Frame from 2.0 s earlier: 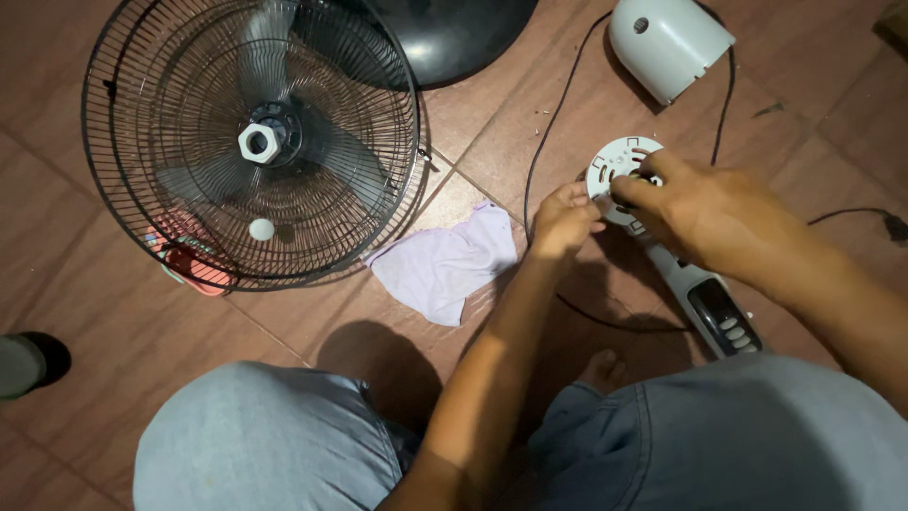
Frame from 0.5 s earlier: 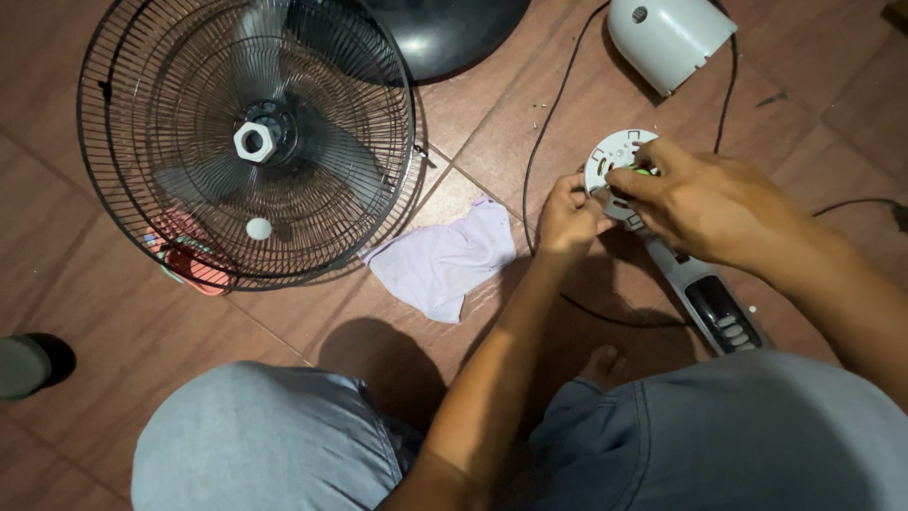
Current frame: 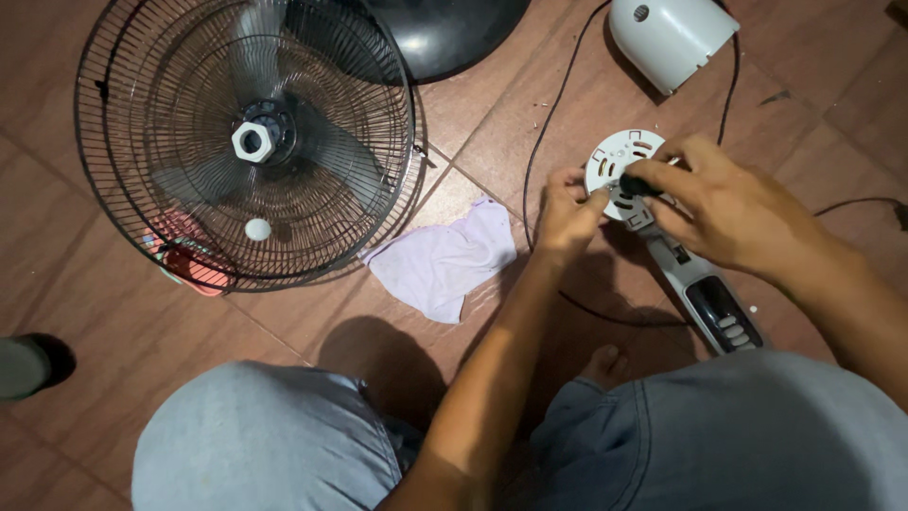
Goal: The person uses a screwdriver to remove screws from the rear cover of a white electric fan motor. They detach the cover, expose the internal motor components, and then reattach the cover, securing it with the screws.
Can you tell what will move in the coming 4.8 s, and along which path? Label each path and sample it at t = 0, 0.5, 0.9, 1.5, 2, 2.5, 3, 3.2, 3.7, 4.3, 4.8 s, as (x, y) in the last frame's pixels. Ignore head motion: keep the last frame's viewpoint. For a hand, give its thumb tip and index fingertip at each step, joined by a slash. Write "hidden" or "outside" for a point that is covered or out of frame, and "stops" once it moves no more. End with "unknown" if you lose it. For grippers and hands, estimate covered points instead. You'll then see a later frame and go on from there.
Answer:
black and green screwdriver: (637, 185) (693, 191) (735, 191) (762, 188) (697, 212) (693, 243) (689, 259) (686, 260) (684, 261) (684, 255) (684, 252)
white fan motor with control column: (630, 199) (645, 200) (650, 204) (662, 209) (653, 209) (655, 211) (651, 212) (649, 214) (651, 215) (653, 209) (652, 206)
left hand: (607, 187)/(588, 169) (614, 189)/(617, 179) (615, 195)/(610, 186) (636, 200)/(636, 186) (606, 193)/(603, 157) (609, 187)/(608, 158) (600, 184)/(606, 154) (600, 187)/(603, 155) (601, 187)/(604, 156) (604, 191)/(599, 160) (609, 190)/(600, 154)
right hand: (652, 212)/(634, 172) (698, 219)/(700, 176) (750, 207)/(768, 172) (795, 198)/(781, 167) (669, 207)/(689, 170) (660, 263)/(679, 195) (666, 262)/(679, 225) (662, 261)/(680, 221) (660, 255)/(680, 225) (661, 245)/(687, 211) (661, 240)/(688, 203)

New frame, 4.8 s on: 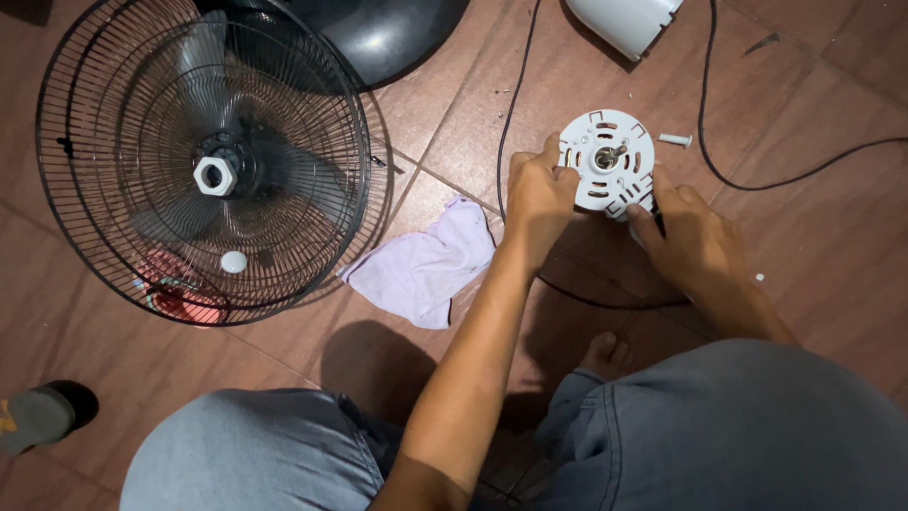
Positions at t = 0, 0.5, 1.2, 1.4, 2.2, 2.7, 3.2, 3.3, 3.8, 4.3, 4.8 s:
black and green screwdriver: (658, 220) (661, 215) (736, 199) (772, 156) (643, 186) (647, 178) (646, 175) (644, 173) (671, 161) (633, 176) (610, 177)
white fan motor with control column: (614, 179) (615, 179) (623, 182) (607, 184) (607, 184) (607, 184) (607, 184) (607, 184) (607, 184) (607, 184) (591, 176)
left hand: (568, 170)/(556, 132) (562, 165)/(555, 126) (576, 169)/(581, 141) (569, 162)/(580, 151) (569, 145)/(591, 127) (572, 144)/(584, 137) (575, 141)/(591, 136) (576, 144)/(592, 135) (585, 146)/(595, 120) (556, 161)/(542, 147) (566, 175)/(557, 161)
right hand: (631, 213)/(656, 168) (634, 211)/(664, 155) (744, 182)/(739, 173) (782, 177)/(802, 139) (631, 205)/(655, 171) (636, 196)/(664, 168) (640, 207)/(657, 184) (638, 203)/(654, 183) (667, 173)/(699, 140) (627, 199)/(642, 156) (604, 201)/(610, 160)

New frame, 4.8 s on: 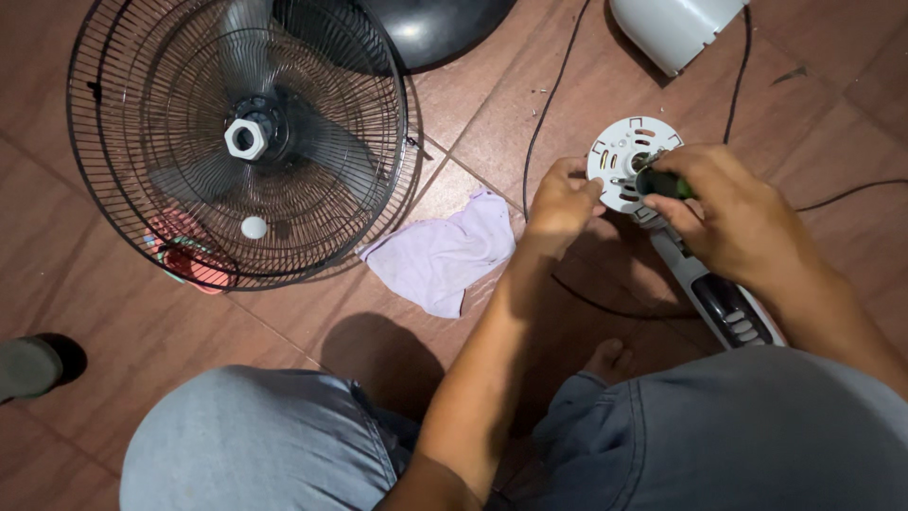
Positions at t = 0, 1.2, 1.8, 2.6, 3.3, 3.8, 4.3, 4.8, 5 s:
black and green screwdriver: (658, 183) (636, 168) (623, 164) (631, 151) (618, 171) (623, 162) (622, 176) (615, 171) (610, 162)
left hand: (599, 181)/(589, 167) (607, 182)/(591, 164) (611, 176)/(589, 163) (593, 173)/(616, 143) (607, 180)/(619, 158) (599, 180)/(620, 155) (590, 175)/(609, 156) stops
right hand: (649, 207)/(661, 166) (635, 199)/(617, 156) (613, 177)/(660, 151) (665, 185)/(616, 155) (651, 180)/(620, 143) (665, 182)/(622, 147) (634, 195)/(617, 147) (634, 200)/(619, 142) (620, 171)/(635, 147)

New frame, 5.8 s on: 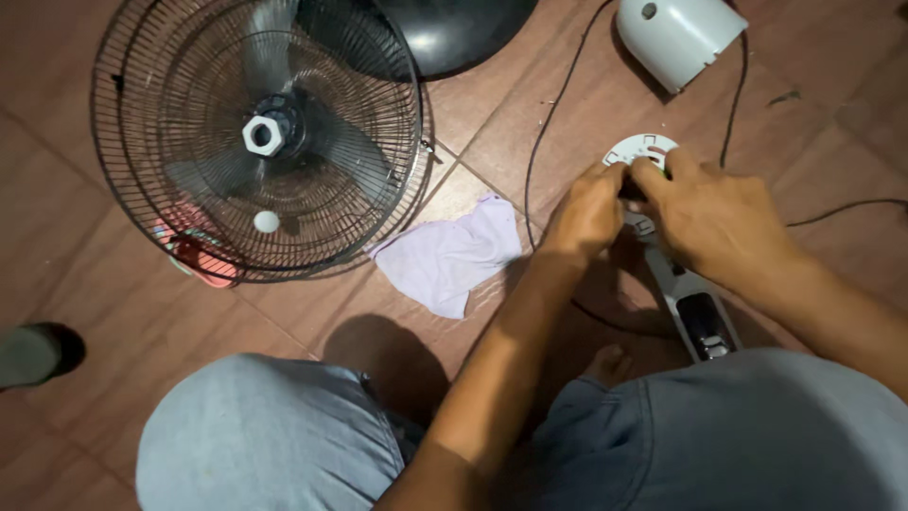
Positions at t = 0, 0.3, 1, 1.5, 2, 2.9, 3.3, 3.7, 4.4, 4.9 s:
black and green screwdriver: (631, 185) (646, 186) (659, 200) (642, 185) (753, 184) (764, 235) (770, 239) (762, 232) (740, 227) (735, 213)
white fan motor with control column: (640, 212) (650, 212) (650, 212) (650, 212) (671, 234) (673, 247) (678, 251) (683, 252) (670, 249) (670, 249)
left hand: (611, 190)/(629, 166) (600, 206)/(617, 167) (529, 139)/(534, 130) (562, 149)/(558, 150) (659, 179)/(659, 179) (688, 211)/(688, 204) (686, 206)/(684, 202) (682, 200)/(704, 171) (683, 209)/(689, 189) (680, 204)/(691, 188)
right hand: (649, 207)/(648, 171) (666, 219)/(646, 169) (667, 226)/(657, 175) (647, 207)/(628, 173) (762, 214)/(764, 189) (755, 257)/(792, 221) (757, 261)/(786, 224) (748, 256)/(775, 214) (733, 256)/(747, 209) (709, 216)/(752, 225)

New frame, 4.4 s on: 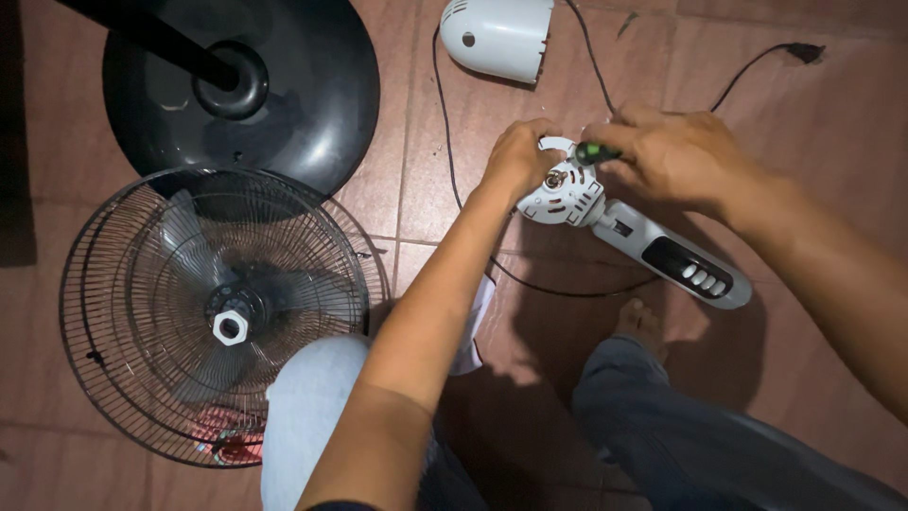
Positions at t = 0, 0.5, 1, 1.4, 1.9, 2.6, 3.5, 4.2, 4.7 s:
black and green screwdriver: (593, 152) (580, 147) (569, 151) (584, 139) (572, 142) hidden (578, 128) (578, 153) (579, 140)
left hand: (561, 155)/(555, 137) (556, 154)/(556, 136) (561, 167)/(584, 150) (566, 165)/(577, 140) (561, 168)/(584, 145) (575, 169)/(578, 144) (576, 170)/(562, 133) (580, 203)/(543, 133) (580, 198)/(564, 141)
right hand: (604, 176)/(589, 135) (561, 163)/(601, 144) (551, 140)/(605, 156) (566, 162)/(585, 122) (564, 149)/(595, 134) (593, 164)/(576, 146) (588, 170)/(569, 150) (583, 172)/(590, 150) (596, 161)/(563, 134)

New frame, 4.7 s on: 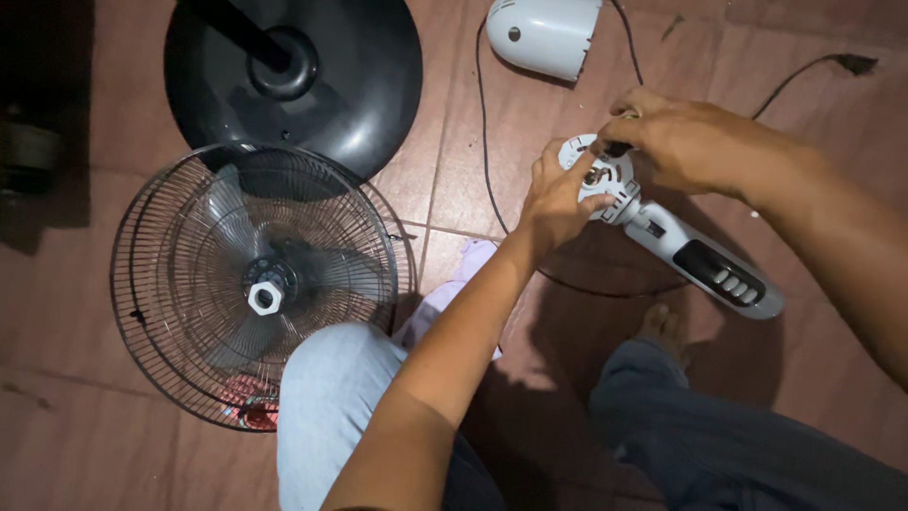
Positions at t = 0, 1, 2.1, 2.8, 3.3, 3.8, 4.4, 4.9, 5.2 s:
black and green screwdriver: (617, 145) (620, 135) hidden hidden hidden (624, 158) (606, 156) (639, 149) (655, 184)
white fan motor with control column: (607, 189) (608, 190) (603, 195) (600, 198) (600, 188) (588, 193) stops
left hand: (611, 202)/(598, 144) (597, 168)/(598, 146) (594, 173)/(593, 152) (597, 159)/(593, 150) (598, 178)/(592, 142) (500, 132)/(504, 114) (461, 154)/(464, 145) (469, 153)/(467, 151) (546, 194)/(544, 191)
right hand: (633, 168)/(601, 138) (633, 171)/(604, 142) (588, 148)/(632, 155) (595, 152)/(611, 145) (614, 148)/(634, 138) (622, 167)/(628, 145) (606, 165)/(607, 141) (638, 159)/(644, 134) (655, 195)/(660, 181)

